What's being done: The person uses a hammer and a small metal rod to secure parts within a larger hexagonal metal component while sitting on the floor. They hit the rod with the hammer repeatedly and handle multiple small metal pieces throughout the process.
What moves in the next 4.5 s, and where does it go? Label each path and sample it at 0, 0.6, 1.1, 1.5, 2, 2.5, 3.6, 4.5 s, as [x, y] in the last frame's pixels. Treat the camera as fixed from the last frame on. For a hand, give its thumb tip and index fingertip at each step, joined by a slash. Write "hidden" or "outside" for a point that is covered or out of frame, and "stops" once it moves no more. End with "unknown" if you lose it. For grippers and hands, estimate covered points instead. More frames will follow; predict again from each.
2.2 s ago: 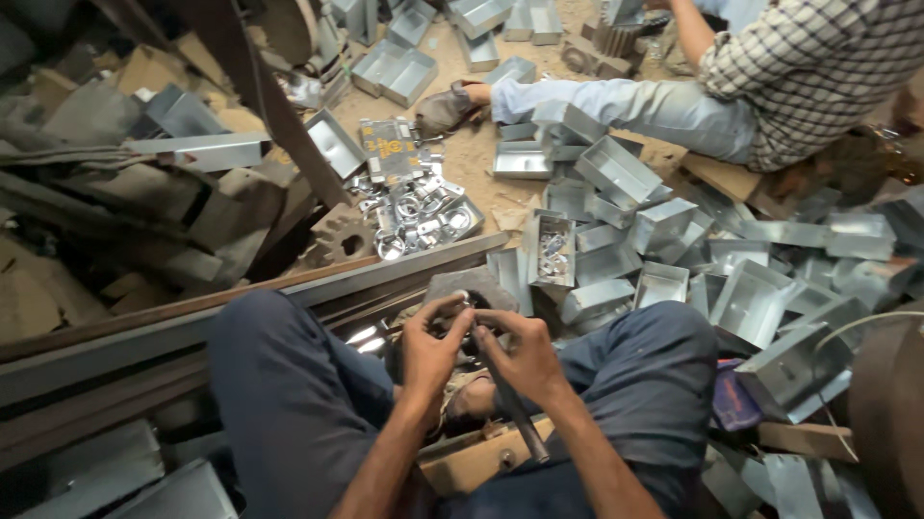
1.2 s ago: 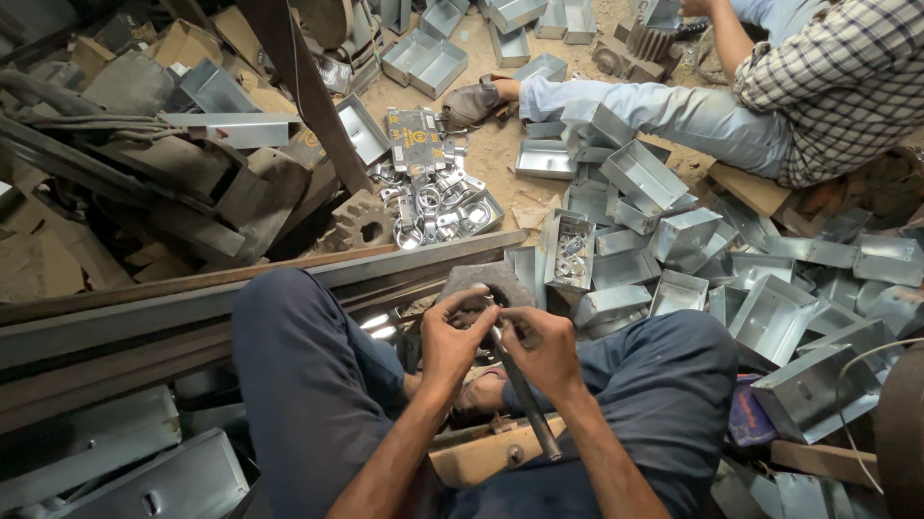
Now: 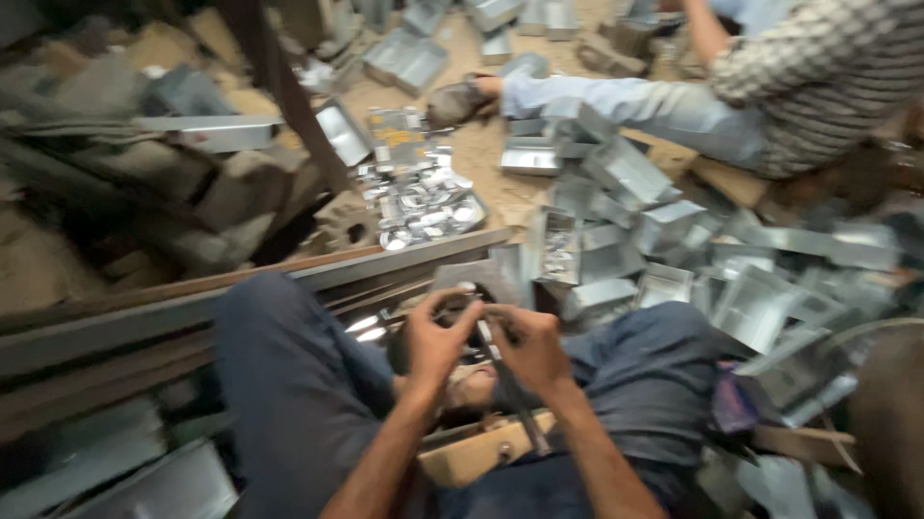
metal-handled hammer: [507, 379] [507, 379] [507, 379] [488, 361] [500, 350] [517, 330] [492, 346] [506, 306]
steel punch rod: hidden hidden hidden hidden hidden hidden [458, 410] [396, 296]
small metal clip: [475, 297] [488, 298] [457, 286] [457, 302] [458, 323] [458, 344] stops
left hand: [476, 304]/[466, 291] [494, 304]/[485, 288] [464, 289]/[460, 276] [464, 312]/[460, 295] [467, 333]/[468, 311] [463, 340]/[455, 330] [467, 385]/[445, 367] [399, 283]/[384, 292]
right hand: [489, 320]/[485, 305] [505, 319]/[503, 303] [504, 304]/[514, 304] [486, 346]/[504, 318] [489, 348]/[495, 320] [521, 355]/[519, 296] [509, 384]/[528, 339] [520, 333]/[541, 308]

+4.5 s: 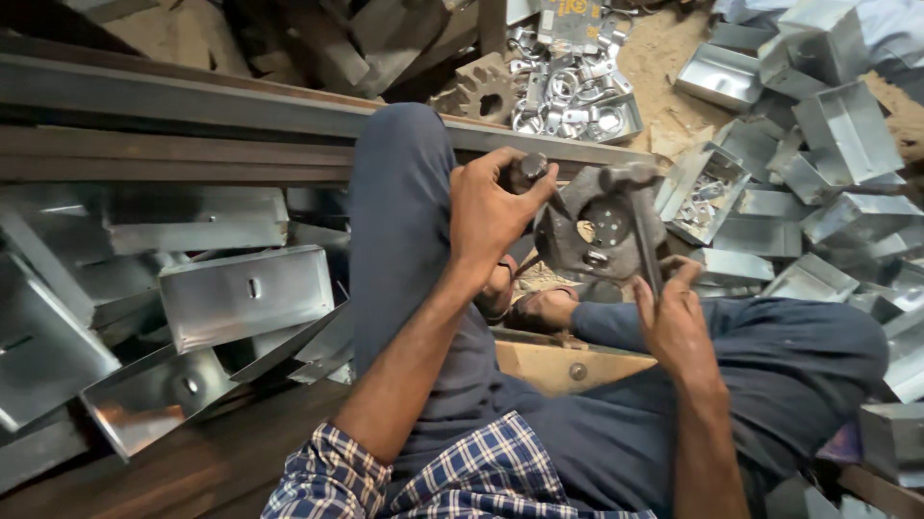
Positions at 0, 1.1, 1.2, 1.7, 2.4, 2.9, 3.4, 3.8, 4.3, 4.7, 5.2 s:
metal-handled hammer: [644, 242] [617, 243] stops
left hand: [557, 171]/[533, 176] [540, 165]/[521, 166] [542, 165]/[524, 164] [539, 166]/[522, 163] [538, 168]/[521, 165] [544, 170]/[527, 169] [543, 173]/[526, 170] [544, 174]/[525, 171] [542, 174]/[525, 173] [544, 174]/[526, 173] [561, 185]/[542, 177]
right hand: [638, 277]/[673, 260] [505, 312]/[495, 291] [505, 314]/[491, 283] [500, 307]/[490, 288] [502, 300]/[492, 287] [493, 293]/[487, 275] [509, 295]/[503, 277] [513, 294]/[501, 265] [508, 296]/[493, 267] [498, 297]/[490, 276] [572, 277]/[567, 260]

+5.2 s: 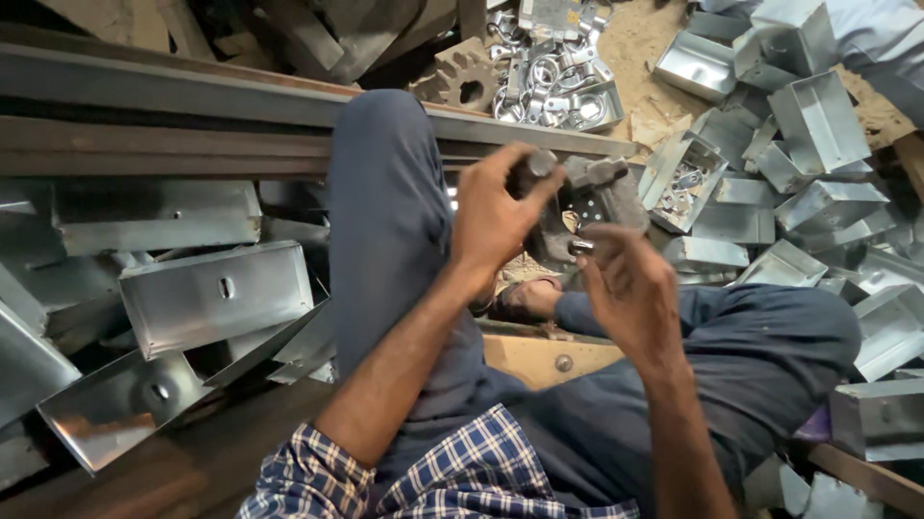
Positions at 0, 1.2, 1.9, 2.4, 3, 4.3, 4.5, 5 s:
metal-handled hammer: [612, 213] [612, 213] [612, 213] [612, 213] [649, 240] [653, 252] stops
steel punch rod: [549, 180] [630, 240] [631, 250] [620, 245] [596, 206] [624, 226] stops
left hand: [557, 168]/[538, 159] [557, 271]/[576, 240] [608, 266]/[631, 235] [603, 254]/[617, 237] [616, 228]/[613, 187] [622, 246]/[630, 217] stops
right hand: [568, 263]/[563, 246] [629, 250]/[646, 229] [618, 261]/[634, 239] [657, 234]/[659, 240] [638, 239]/[620, 286] [637, 238]/[618, 283] stops

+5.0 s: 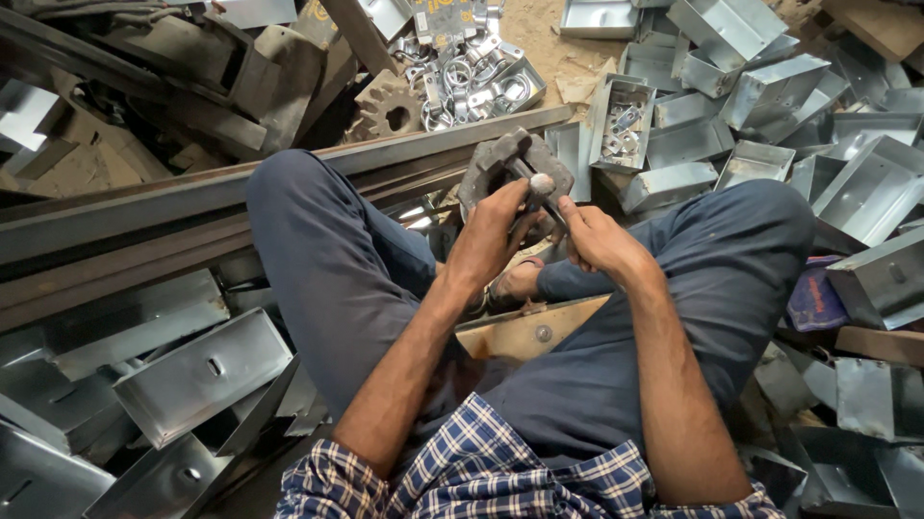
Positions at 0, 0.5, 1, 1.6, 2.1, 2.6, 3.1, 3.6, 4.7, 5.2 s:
metal-handled hammer: [553, 211] [552, 211] [553, 214] [595, 161] [637, 243] [575, 242] [659, 201] [639, 257] [659, 218] [592, 245]
steel punch rod: [533, 196] [532, 196] [536, 200] [550, 210] [547, 213] [539, 213] [515, 194] [514, 194] [545, 211] [547, 214]
left hand: [539, 215]/[537, 185] [540, 213]/[536, 185] [541, 217]/[536, 190] [548, 227]/[547, 198] [549, 226]/[547, 200] [548, 228]/[541, 204] [532, 216]/[518, 195] [529, 211]/[510, 178] [536, 234]/[543, 205] [543, 231]/[545, 208]
right hand: [562, 200]/[567, 243] [562, 200]/[568, 246] [562, 203]/[570, 250] [613, 189]/[600, 221] [639, 266]/[622, 279] [602, 268]/[614, 264] [683, 260]/[666, 264] [654, 275]/[632, 293] [658, 283]/[653, 286] [615, 282]/[612, 298]

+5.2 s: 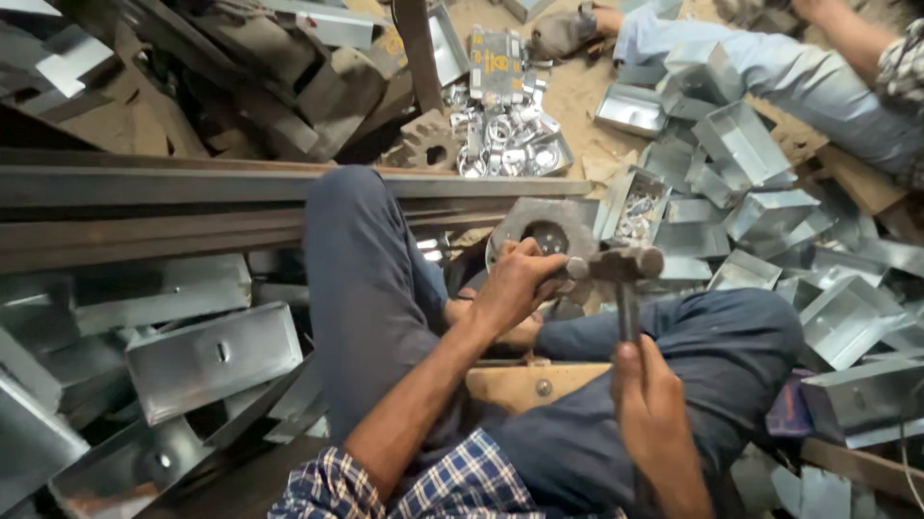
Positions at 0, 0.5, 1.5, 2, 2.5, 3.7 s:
metal-handled hammer: [627, 310] [620, 279] [756, 249] [674, 270] [635, 301] [622, 332]
steel punch rod: [567, 271] [559, 255] [554, 259] [557, 260] [565, 257] [603, 307]
left hand: [560, 285]/[567, 265] [555, 273]/[553, 248] [551, 271]/[551, 244] [549, 274]/[556, 253] [564, 275]/[568, 248] [635, 302]/[613, 307]
right hand: [626, 347]/[618, 361] [627, 322]/[634, 321] [686, 314]/[676, 329] [692, 325]/[666, 322] [648, 331]/[633, 364] [631, 334]/[608, 352]

